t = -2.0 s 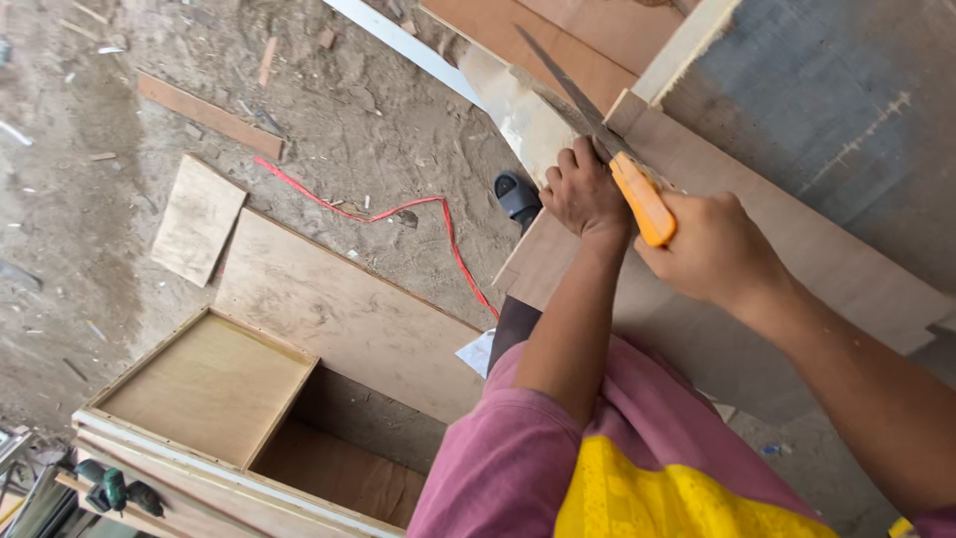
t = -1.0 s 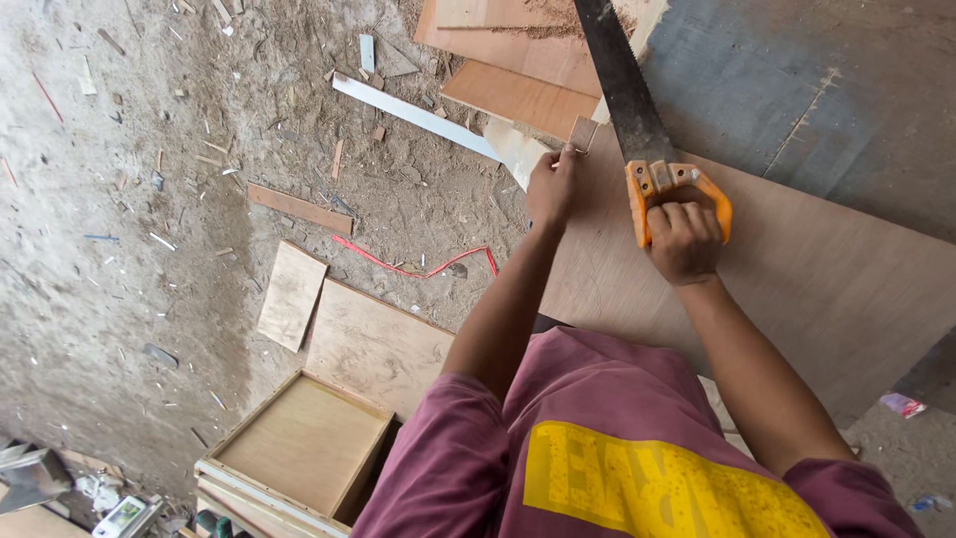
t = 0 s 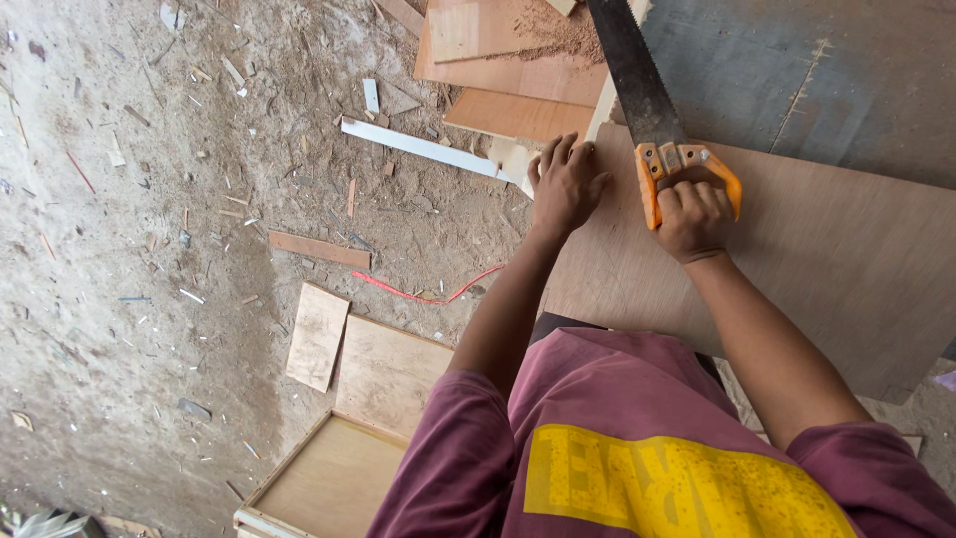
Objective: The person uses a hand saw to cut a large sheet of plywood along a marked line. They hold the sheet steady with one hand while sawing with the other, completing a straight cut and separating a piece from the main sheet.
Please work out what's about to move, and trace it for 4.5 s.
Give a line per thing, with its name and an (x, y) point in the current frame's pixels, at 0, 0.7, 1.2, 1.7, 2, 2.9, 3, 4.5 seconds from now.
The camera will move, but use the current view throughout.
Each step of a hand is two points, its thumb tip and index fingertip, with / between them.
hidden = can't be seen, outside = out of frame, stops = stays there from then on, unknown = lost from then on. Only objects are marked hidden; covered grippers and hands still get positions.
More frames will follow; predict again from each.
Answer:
hand saw with orange handle: (654, 120) (638, 127) (661, 116) (679, 132) (625, 149) (576, 191) (573, 193) (566, 197)
large notched plywood sheet: (747, 254) (766, 274) (743, 241) (777, 159) (760, 133) (750, 112) (746, 109) (758, 100)
left hand: (607, 176)/(589, 139) (551, 232)/(532, 236) (558, 256)/(545, 262) (594, 205)/(559, 215) (595, 197)/(563, 210) (588, 191)/(548, 184) (571, 190)/(545, 183) (710, 243)/(662, 134)
right hand: (647, 191)/(670, 206) (644, 202)/(653, 195) (680, 180)/(705, 195) (751, 205)/(767, 205) (720, 209)/(735, 205) (667, 229)/(678, 221) (664, 230)/(677, 222) (650, 241)/(666, 226)

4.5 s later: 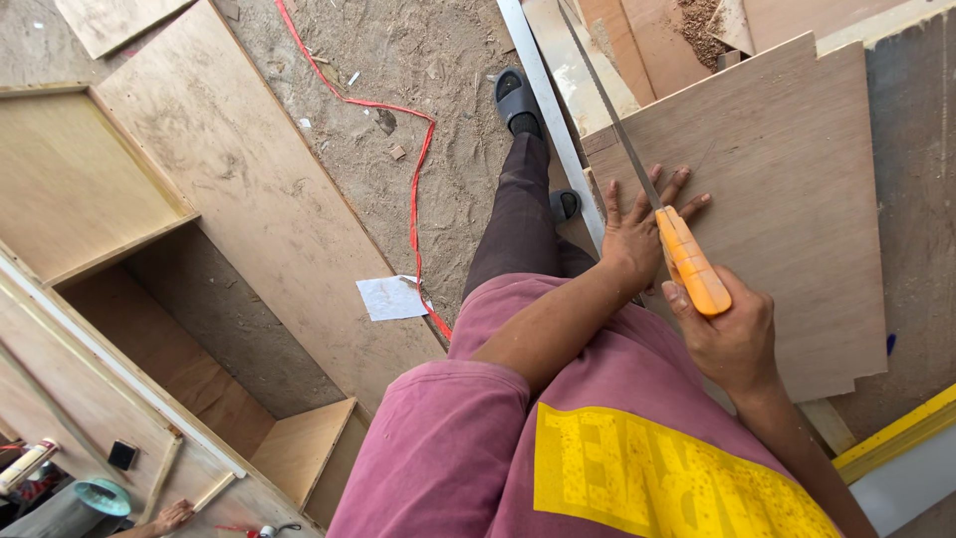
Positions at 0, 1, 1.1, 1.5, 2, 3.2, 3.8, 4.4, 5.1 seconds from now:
hand saw with orange handle: (645, 182) (663, 295) (672, 285) (695, 244) (702, 252) (702, 252) (702, 252) (795, 160) (682, 190)
large notched plywood sheet: (754, 224) (718, 292) (725, 292) (740, 311) (731, 316) (717, 311) (750, 268) (765, 227) (785, 229)
pale wooden batten: (828, 426) (828, 426) (828, 426) (828, 426) (828, 426) (784, 413) (828, 426) (908, 450) (908, 450)
left hand: (647, 292)/(711, 193) (617, 308)/(658, 210) (612, 299)/(651, 209) (615, 227)/(621, 190) (610, 258)/(594, 167) (570, 207)/(548, 119) (631, 275)/(647, 201) (680, 267)/(694, 170) (694, 260)/(727, 189)
right hand: (668, 279)/(683, 276) (609, 383)/(635, 373) (615, 375)/(639, 367) (632, 334)/(651, 333) (786, 417)/(769, 458) (825, 437)/(794, 436) (708, 334)/(777, 339) (780, 283)/(824, 278) (708, 299)/(723, 297)

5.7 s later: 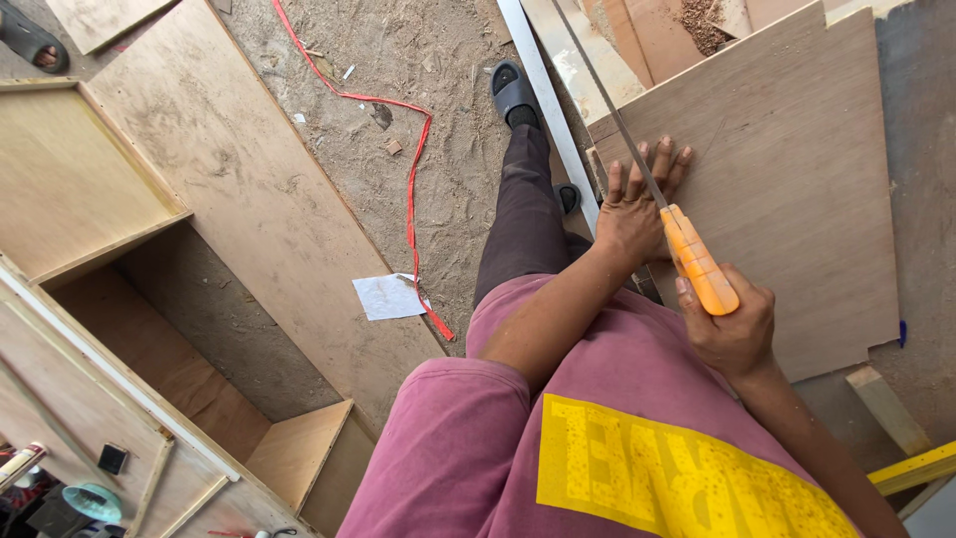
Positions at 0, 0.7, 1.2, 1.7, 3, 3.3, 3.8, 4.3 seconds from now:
hand saw with orange handle: (651, 182) (657, 185) (664, 190) (668, 204) (656, 159) (624, 94) (622, 102) (626, 110)
left hand: (687, 234)/(685, 154) (659, 269)/(683, 150) (662, 268)/(686, 148) (663, 271)/(690, 148) (668, 249)/(698, 153) (683, 258)/(700, 154) (691, 234)/(706, 139) (667, 248)/(683, 174)
right hand: (679, 280)/(695, 286) (685, 284)/(699, 287) (691, 288)/(705, 294) (694, 304)/(709, 306) (687, 256)/(697, 257) (653, 163)/(660, 163) (646, 188)/(659, 186) (650, 184)/(657, 180)

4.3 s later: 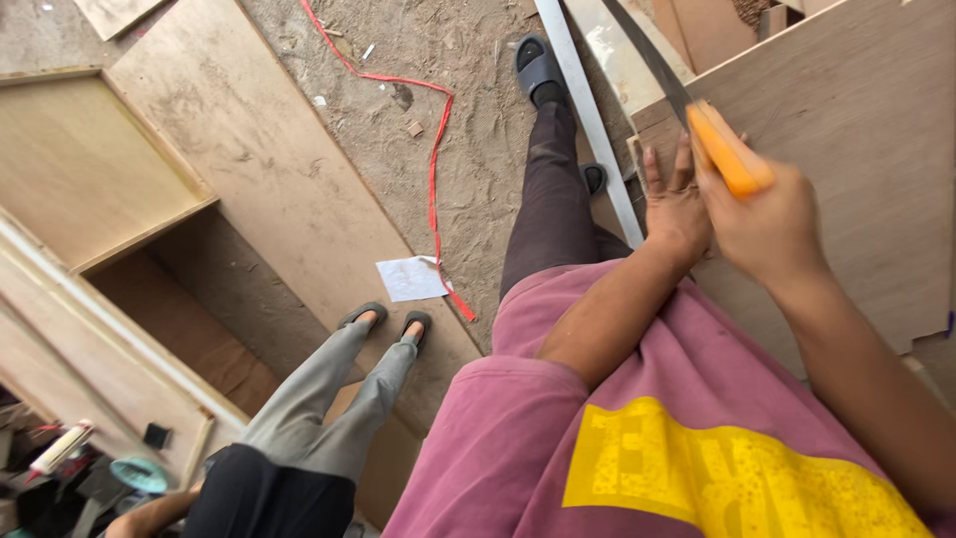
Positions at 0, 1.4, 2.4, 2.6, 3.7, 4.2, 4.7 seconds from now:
hand saw with orange handle: (680, 97) (712, 156) (731, 200) (672, 81) (675, 69) stops
left hand: (709, 236)/(729, 158) (734, 214)/(750, 150) (699, 254)/(737, 162) (699, 255)/(733, 177) (726, 200)/(761, 149) (739, 224)/(757, 173) (753, 216)/(777, 156)
right hand: (704, 177)/(711, 172) (739, 248)/(747, 239) (751, 278)/(756, 257) (706, 169)/(715, 180) (691, 157)/(702, 164) (702, 164)/(711, 173) (703, 170)/(707, 173)

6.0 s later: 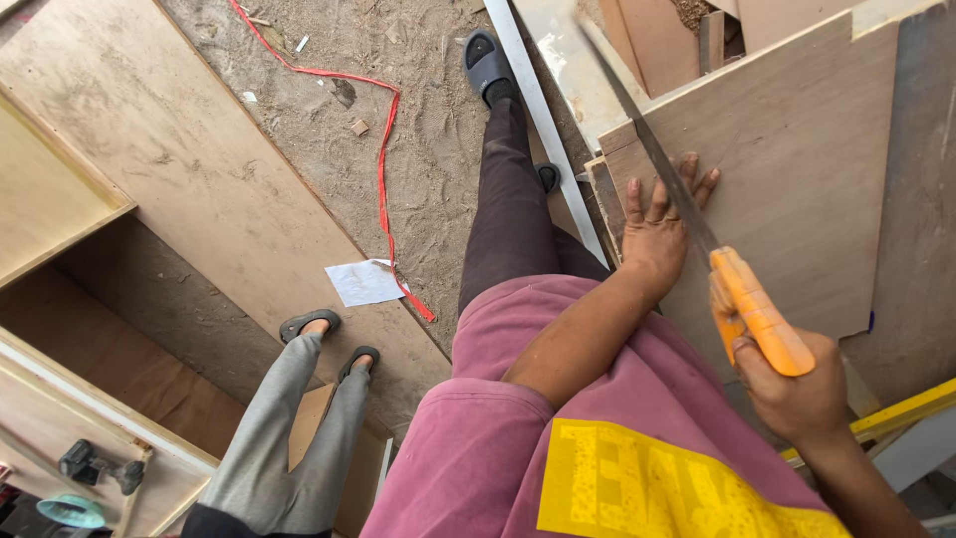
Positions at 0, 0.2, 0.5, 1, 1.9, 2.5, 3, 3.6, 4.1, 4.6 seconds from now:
hand saw with orange handle: (695, 221) (639, 131) (709, 234) (728, 217) (701, 193) (710, 207) (731, 211) (652, 116) (669, 195) (766, 202)
large notched plywood sheet: (754, 194) (761, 197) (760, 192) (766, 197) (765, 194) (767, 194) (765, 191) (764, 188) (775, 219) (781, 244)
left hand: (677, 221)/(717, 172) (690, 238)/(712, 181) (675, 222)/(714, 172) (686, 220)/(725, 172) (681, 230)/(720, 181) (686, 224)/(724, 177) (680, 222)/(715, 172) (693, 226)/(713, 177) (689, 222)/(711, 163) (574, 93)/(515, 58)
right hand: (723, 317)/(720, 294) (669, 228)/(672, 234) (747, 331)/(741, 310) (768, 309)/(772, 327) (739, 285)/(729, 292) (749, 297)/(745, 311) (766, 298)/(759, 301) (683, 199)/(687, 207) (680, 270)/(691, 255) (712, 283)/(726, 298)

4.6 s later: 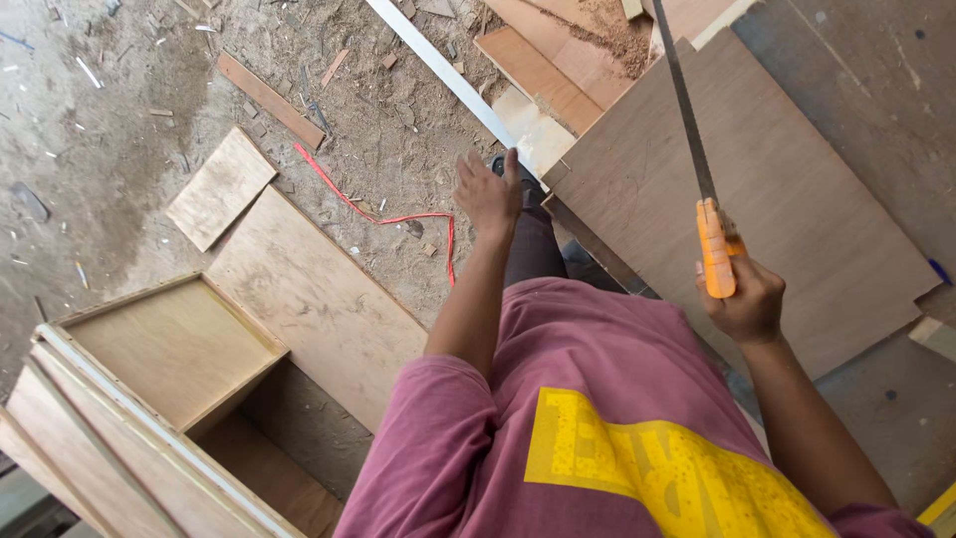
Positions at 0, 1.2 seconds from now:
hand saw with orange handle: (705, 179) (742, 239)
large notched plywood sheet: (739, 209) (709, 177)
left hand: (523, 159)/(480, 153) (501, 94)/(488, 84)
right hand: (695, 264)/(715, 275) (715, 322)/(728, 340)

